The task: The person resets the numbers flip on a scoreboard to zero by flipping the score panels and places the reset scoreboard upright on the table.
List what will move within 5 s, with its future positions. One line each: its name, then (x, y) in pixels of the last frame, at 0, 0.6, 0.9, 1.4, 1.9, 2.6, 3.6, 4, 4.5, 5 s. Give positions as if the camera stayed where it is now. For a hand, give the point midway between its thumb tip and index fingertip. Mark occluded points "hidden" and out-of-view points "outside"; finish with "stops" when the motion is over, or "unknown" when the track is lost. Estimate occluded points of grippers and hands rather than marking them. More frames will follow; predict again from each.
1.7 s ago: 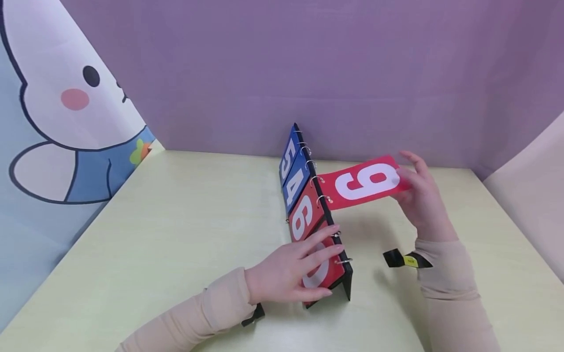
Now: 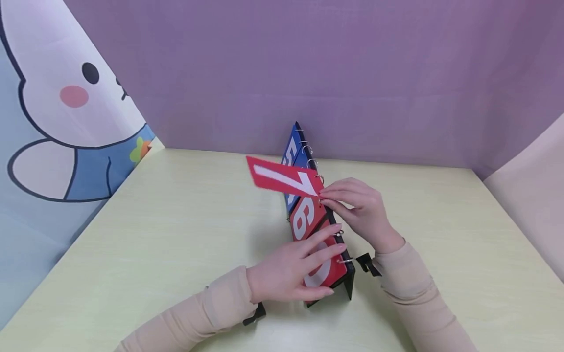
red 6/7 score card: (285, 179) (284, 209) (292, 211) (310, 212) stops
right hand: (318, 199) (316, 206) (315, 206) (338, 192) (340, 208) (335, 212) (340, 206) (348, 202) stops

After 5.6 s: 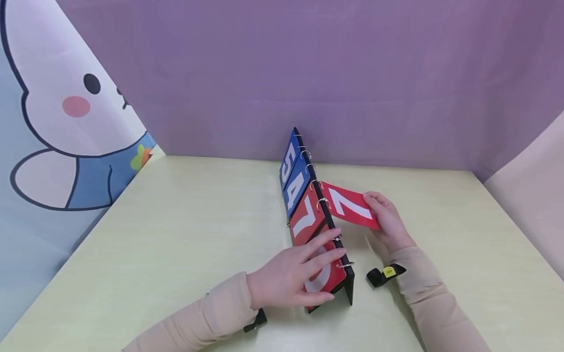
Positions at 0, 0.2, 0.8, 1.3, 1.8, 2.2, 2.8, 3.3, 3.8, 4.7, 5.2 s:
red 7/8 score card: (350, 206) (355, 202) (364, 182) (363, 169) (351, 161) (318, 162) (281, 187) (278, 210) (297, 221) (304, 219) (304, 219)
right hand: (362, 196) (370, 188) (394, 162) (350, 181) (330, 192) (322, 196) (317, 206) (315, 213) (318, 213) (338, 207) (337, 212)

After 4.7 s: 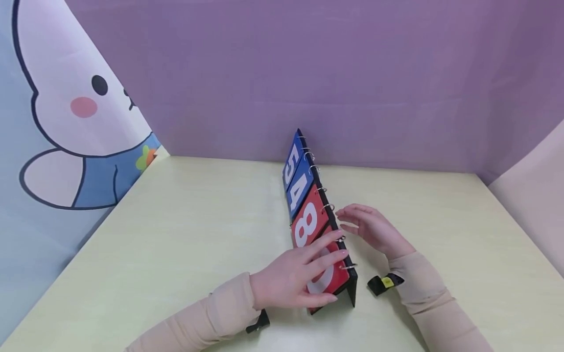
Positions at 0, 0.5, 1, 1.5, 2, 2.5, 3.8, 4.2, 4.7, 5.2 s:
red 8/9 score card: hidden hidden hidden hidden (344, 216) (344, 220) (360, 210) (366, 203) (373, 184) (369, 176)
right hand: (342, 211) (340, 215) (340, 213) (345, 213) (351, 211) (350, 213) (372, 194) (385, 185) (396, 171) (361, 183)

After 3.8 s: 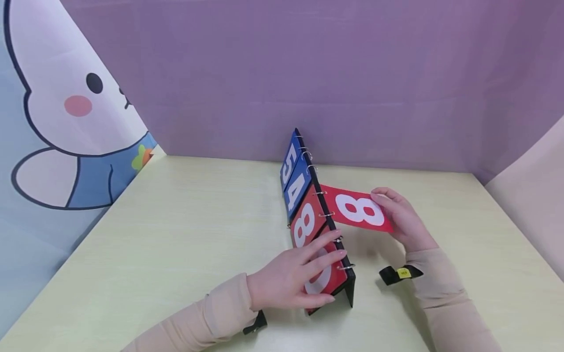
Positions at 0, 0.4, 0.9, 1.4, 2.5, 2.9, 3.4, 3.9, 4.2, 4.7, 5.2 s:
red 8/9 score card: (358, 209) (364, 203) (371, 184) (367, 175) (324, 159) (289, 178) (286, 216) (296, 219) (305, 221) stops
right hand: (369, 194) (382, 185) (394, 170) (359, 183) (326, 200) (323, 207) (317, 212) (318, 210) (330, 192) (335, 218) (334, 216)

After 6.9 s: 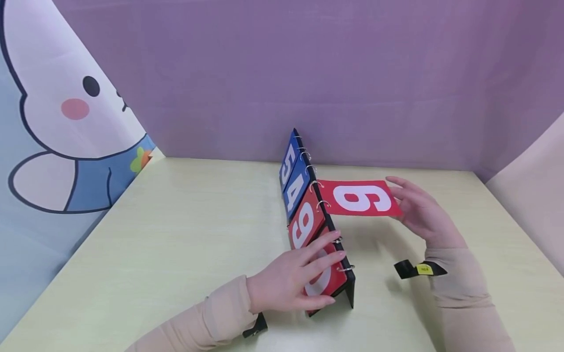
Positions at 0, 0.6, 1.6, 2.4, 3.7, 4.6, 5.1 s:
red 9/0 score card: (360, 198) (366, 181) (357, 167) (275, 198) (300, 222) (304, 211) (304, 211)
right hand: (386, 182) (395, 167) (340, 185) (314, 210) (316, 222) (341, 190) (341, 192)

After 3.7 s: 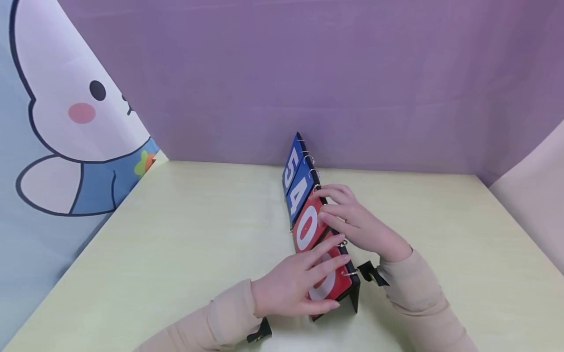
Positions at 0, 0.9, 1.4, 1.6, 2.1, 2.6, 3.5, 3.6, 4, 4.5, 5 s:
red 9/0 score card: (308, 225) (311, 203) stops
left hand: (342, 282) (343, 282) (342, 273) (344, 264) (339, 249) stops
right hand: (320, 225) (344, 193) (344, 195) (336, 194) (328, 190) (337, 190) (349, 193) (348, 193) (342, 192) (347, 188) (352, 186)

